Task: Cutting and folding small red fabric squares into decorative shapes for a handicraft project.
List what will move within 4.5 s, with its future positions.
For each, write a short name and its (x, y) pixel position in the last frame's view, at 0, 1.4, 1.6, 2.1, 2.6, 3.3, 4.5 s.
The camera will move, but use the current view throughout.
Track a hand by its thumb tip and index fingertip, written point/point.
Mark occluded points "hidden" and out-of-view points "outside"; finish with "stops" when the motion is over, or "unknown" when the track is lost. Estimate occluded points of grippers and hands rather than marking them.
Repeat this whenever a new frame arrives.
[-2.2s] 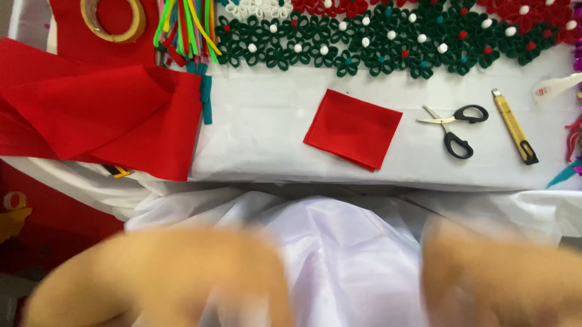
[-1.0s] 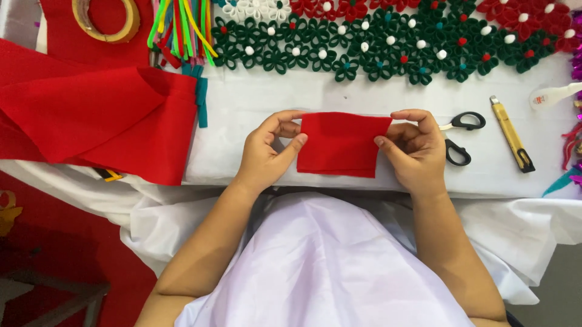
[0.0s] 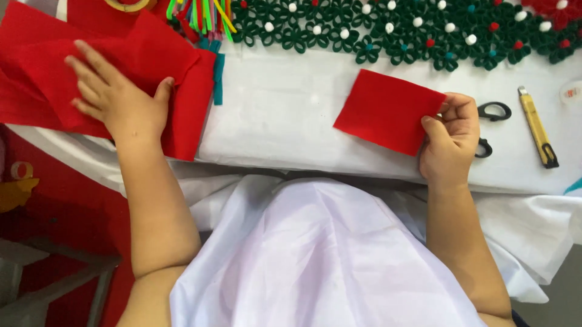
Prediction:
red felt piece: (389, 113) (356, 121) (356, 122) (361, 127) (359, 139) (359, 143) (375, 157)
red felt piece: (155, 55) (154, 70) stops
left hand: (171, 80)/(78, 47) (352, 111)/(361, 81) (363, 119)/(355, 81) (365, 118)/(358, 88) (365, 115)/(368, 105) (366, 117)/(366, 105) (359, 133)/(365, 130)
right hand: (428, 122)/(443, 106) (372, 115)/(374, 107) (376, 114)/(377, 116) (372, 120)/(403, 108) (379, 117)/(383, 107) (376, 119)/(392, 99) (395, 147)/(406, 146)

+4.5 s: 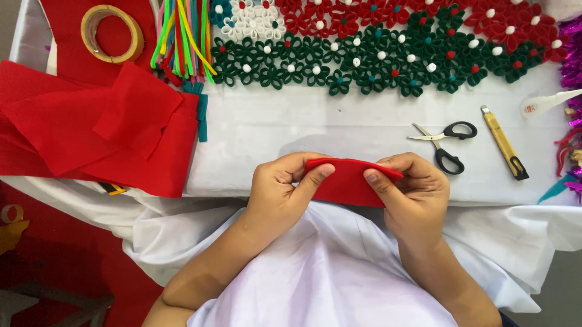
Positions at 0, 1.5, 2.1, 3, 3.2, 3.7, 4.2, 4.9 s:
red felt piece: (351, 182) (333, 145) (336, 146) (335, 176) (335, 168) (338, 175) (366, 238) (368, 235)
left hand: (329, 164)/(336, 161) (339, 213)/(335, 163) (347, 189)/(335, 141) (330, 184)/(328, 150) (331, 178)/(324, 145) (344, 178)/(333, 146) (368, 229)/(373, 201) (341, 236)/(295, 223)
right hand: (368, 172)/(377, 170) (340, 186)/(337, 159) (353, 161)/(348, 137) (350, 179)/(352, 155) (347, 170)/(365, 156) (352, 169)/(367, 144) (410, 215)/(413, 205) (383, 244)/(419, 185)

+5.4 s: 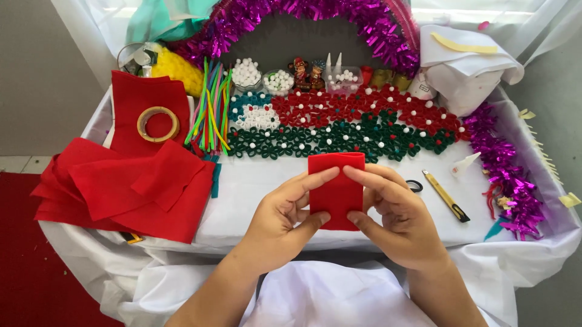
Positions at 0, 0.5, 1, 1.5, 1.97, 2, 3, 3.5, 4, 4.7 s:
red felt piece: (336, 192) (307, 174) (293, 165) (293, 167) (315, 184) (315, 184) (332, 200) (340, 208) (341, 210) (348, 214)
black-handled scissors: (412, 187) (412, 187) (394, 203) (361, 255) (357, 248) (358, 247) (360, 254) (369, 250) (373, 247) (376, 251)
left hand: (329, 215)/(337, 172) (302, 196)/(297, 155) (293, 183)/(278, 145) (298, 185)/(276, 148) (321, 205)/(302, 165) (321, 204)/(302, 165) (334, 219)/(323, 177) (343, 226)/(338, 180) (343, 228)/(340, 186) (342, 229)/(347, 198)
right hand: (351, 215)/(350, 170) (403, 197)/(401, 175) (398, 213)/(406, 200) (379, 270)/(348, 286) (369, 267)/(342, 284) (370, 267)/(344, 284) (376, 267)/(344, 283) (383, 265)/(348, 272) (384, 262)/(347, 270) (396, 288)/(356, 289)

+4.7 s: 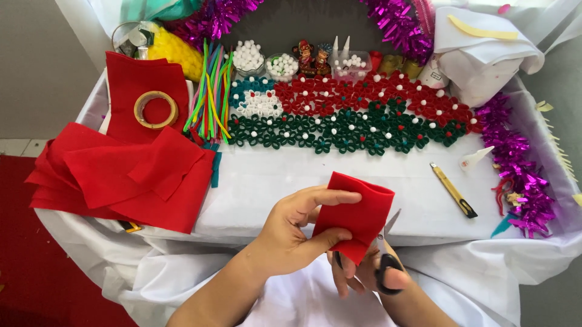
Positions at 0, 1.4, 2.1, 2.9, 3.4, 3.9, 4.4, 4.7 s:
red felt piece: (355, 215) (358, 227) (335, 204) (330, 210) (333, 217) (337, 225) stops
black-handled scissors: (381, 252) (394, 245) (378, 203) (377, 242) (399, 244) (399, 221) (391, 229) (389, 229)
left hand: (348, 231)/(355, 199) (349, 238)/(362, 209) (330, 204)/(314, 172) (324, 231)/(322, 194) (321, 224)/(309, 220) (324, 225)/(306, 216) (322, 220)/(306, 211) (326, 223)/(304, 203)
right hand: (402, 292)/(358, 289) (421, 273)/(368, 269) (347, 208)/(375, 196) (361, 232)/(378, 223) (353, 231)/(393, 224) (356, 228)/(392, 213) (348, 233)/(385, 217) (346, 227)/(381, 215)

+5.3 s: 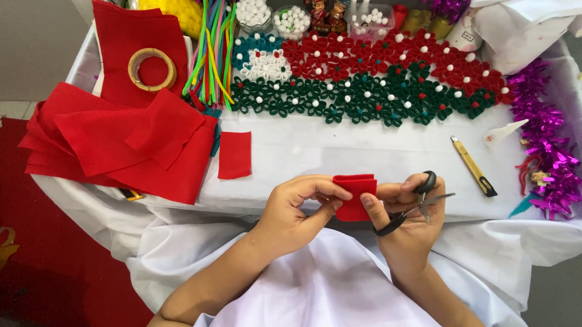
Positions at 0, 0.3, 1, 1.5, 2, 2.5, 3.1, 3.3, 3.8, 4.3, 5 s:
red felt piece: (355, 197) (349, 208) (358, 242) (349, 211) (341, 207) (340, 207) (355, 216) (349, 215) (344, 212) (345, 226) (341, 221)
black-handled scissors: (416, 203) (414, 221) (405, 207) (421, 240) (376, 253) (363, 254) (420, 242) (414, 245) (389, 248) (395, 262) (403, 259)
left hand: (337, 201)/(348, 196) (339, 200)/(335, 181) (353, 241)/(353, 214) (349, 216)/(340, 187) (337, 207)/(335, 189) (341, 206)/(336, 192) (353, 236)/(338, 208) (350, 224)/(344, 214) (342, 217)/(346, 223) (346, 221)/(336, 221) (345, 249)/(325, 177)
right hand: (368, 198)/(406, 192) (366, 209)/(404, 201) (363, 241)/(379, 196) (360, 234)/(409, 210) (360, 232)/(361, 217) (358, 230)/(352, 213) (366, 222)/(402, 215) (366, 226)/(393, 214) (356, 234)/(356, 215) (358, 230)/(353, 220) (366, 233)/(362, 219)

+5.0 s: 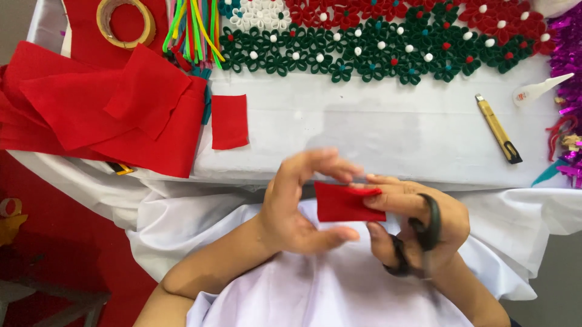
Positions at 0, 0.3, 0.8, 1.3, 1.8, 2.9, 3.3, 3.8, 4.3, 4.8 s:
red felt piece: (347, 203) (357, 183) (353, 190) (351, 185) (347, 178) (358, 194) (356, 195) (356, 196) (352, 193) (349, 183)
black-handled scissors: (420, 248) (429, 213) (443, 192) (447, 189) (419, 186) (452, 214) (444, 237) (448, 247) (437, 244) (430, 226)
left hand: (352, 239)/(330, 155) (341, 179)/(336, 169) (343, 174)/(346, 171) (338, 168)/(337, 173) (331, 163)/(328, 166) (355, 210)/(352, 199) (357, 209)/(355, 198) (354, 207)/(336, 199) (352, 207)/(347, 201) (355, 203)/(338, 174)
right hand: (377, 217)/(373, 201) (365, 198)/(392, 178) (365, 192)/(402, 175) (369, 190)/(399, 173) (351, 193)/(389, 175) (375, 202)/(414, 188) (366, 219)/(408, 201) (371, 209)/(417, 206) (365, 204)/(407, 207) (364, 196)/(401, 195)

